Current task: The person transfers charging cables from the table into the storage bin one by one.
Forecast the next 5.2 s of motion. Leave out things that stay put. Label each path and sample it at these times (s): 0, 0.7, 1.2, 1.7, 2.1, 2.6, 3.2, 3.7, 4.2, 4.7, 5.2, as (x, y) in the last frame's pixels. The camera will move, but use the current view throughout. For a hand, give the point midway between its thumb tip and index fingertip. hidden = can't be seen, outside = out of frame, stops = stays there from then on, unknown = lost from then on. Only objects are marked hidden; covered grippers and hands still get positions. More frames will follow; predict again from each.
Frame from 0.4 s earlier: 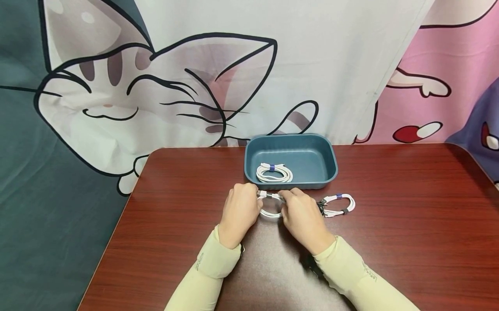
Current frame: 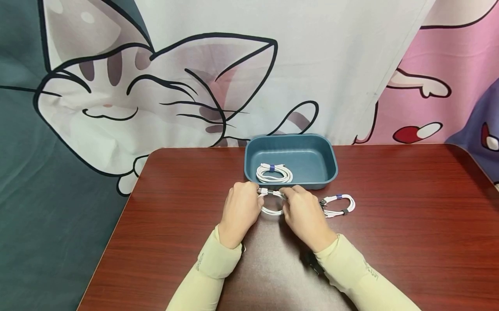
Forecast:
coiled white cable with dark tie: (273, 201) (276, 197) (279, 193) (281, 190) (284, 188) (288, 185) (292, 182) (295, 179) (299, 177) (301, 173) (303, 169)
left hand: (258, 199) (262, 195) (263, 192) (265, 190) (268, 188) (272, 183) (276, 179) (281, 176) (285, 174) (287, 170) (290, 166)
right hand: (283, 197) (287, 191) (289, 188) (291, 185) (294, 182) (297, 178) (301, 174) (305, 172) (309, 168) (310, 164) (314, 161)

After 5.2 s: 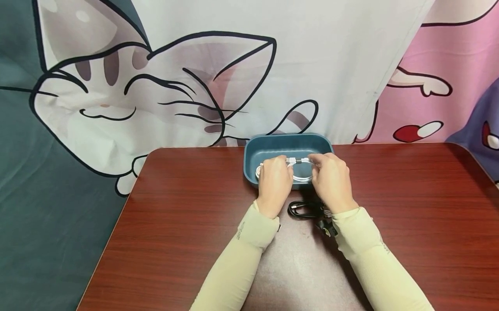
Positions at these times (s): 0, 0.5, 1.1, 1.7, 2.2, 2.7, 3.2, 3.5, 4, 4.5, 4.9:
left hand: (289, 166) (291, 165) (291, 166) (292, 165) (295, 168) (296, 172) (298, 175) (298, 174) (302, 174) (304, 167) (301, 160)
right hand: (313, 161) (314, 160) (315, 162) (316, 162) (315, 165) (314, 172) (313, 174) (313, 174) (313, 173) (313, 163) (315, 164)

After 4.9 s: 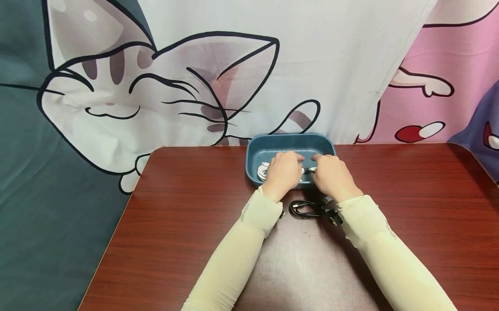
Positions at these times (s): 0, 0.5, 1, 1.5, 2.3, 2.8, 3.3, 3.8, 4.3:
left hand: (303, 160) (300, 162) (297, 167) (294, 176) (292, 190) (291, 195) (292, 198) (291, 199) (294, 204)
right hand: (317, 164) (318, 163) (320, 168) (322, 177) (320, 192) (317, 198) (315, 201) stops

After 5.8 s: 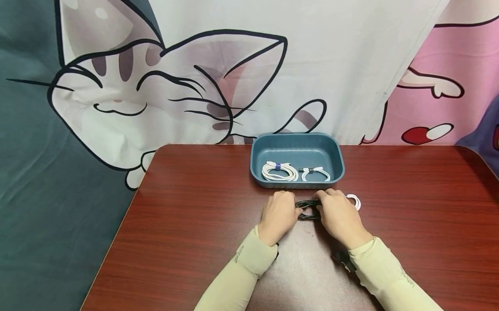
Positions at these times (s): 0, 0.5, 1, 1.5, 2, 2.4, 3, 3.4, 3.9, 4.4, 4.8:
coiled black cable: (310, 210) (310, 211) (309, 211) (309, 210) (308, 209) (308, 208) (306, 206) (305, 204) (303, 201) (301, 197) (300, 193)
left hand: (297, 211) (298, 212) (296, 213) (296, 211) (296, 207) (295, 206) (294, 202) (293, 201) (292, 199) (291, 194) (290, 191)
right hand: (319, 204) (318, 205) (317, 206) (315, 205) (315, 204) (316, 203) (315, 201) (315, 199) (313, 197) (311, 192) (310, 188)

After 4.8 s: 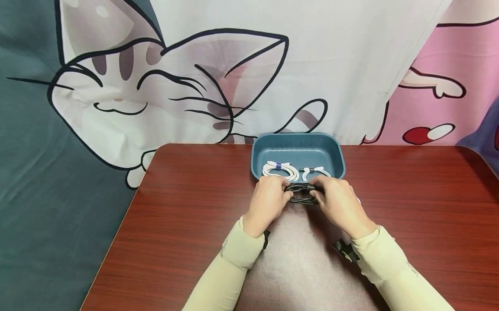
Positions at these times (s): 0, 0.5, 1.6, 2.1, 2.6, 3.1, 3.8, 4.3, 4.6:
coiled black cable: (301, 194) (300, 190) (297, 181) (295, 177) (294, 175) (293, 172) (291, 167) (290, 163) (289, 161)
left hand: (291, 191) (290, 188) (287, 178) (285, 173) (285, 170) (284, 168) (282, 163) (282, 158) (282, 157)
right hand: (311, 188) (311, 184) (305, 174) (305, 171) (304, 167) (303, 165) (300, 160) (300, 156) (299, 154)

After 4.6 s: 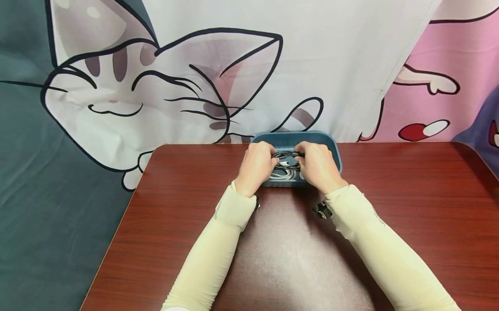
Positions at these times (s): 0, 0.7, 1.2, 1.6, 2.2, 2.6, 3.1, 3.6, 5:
coiled black cable: (286, 160) (285, 157) (283, 155) (281, 154) (280, 152) (279, 152) stops
left hand: (278, 156) (277, 153) (274, 152) (274, 151) (270, 149) (270, 149) (266, 143) (265, 142) (266, 146)
right hand: (296, 153) (293, 150) (291, 150) (289, 148) (287, 146) (286, 146) (285, 144) (284, 145) (290, 151)

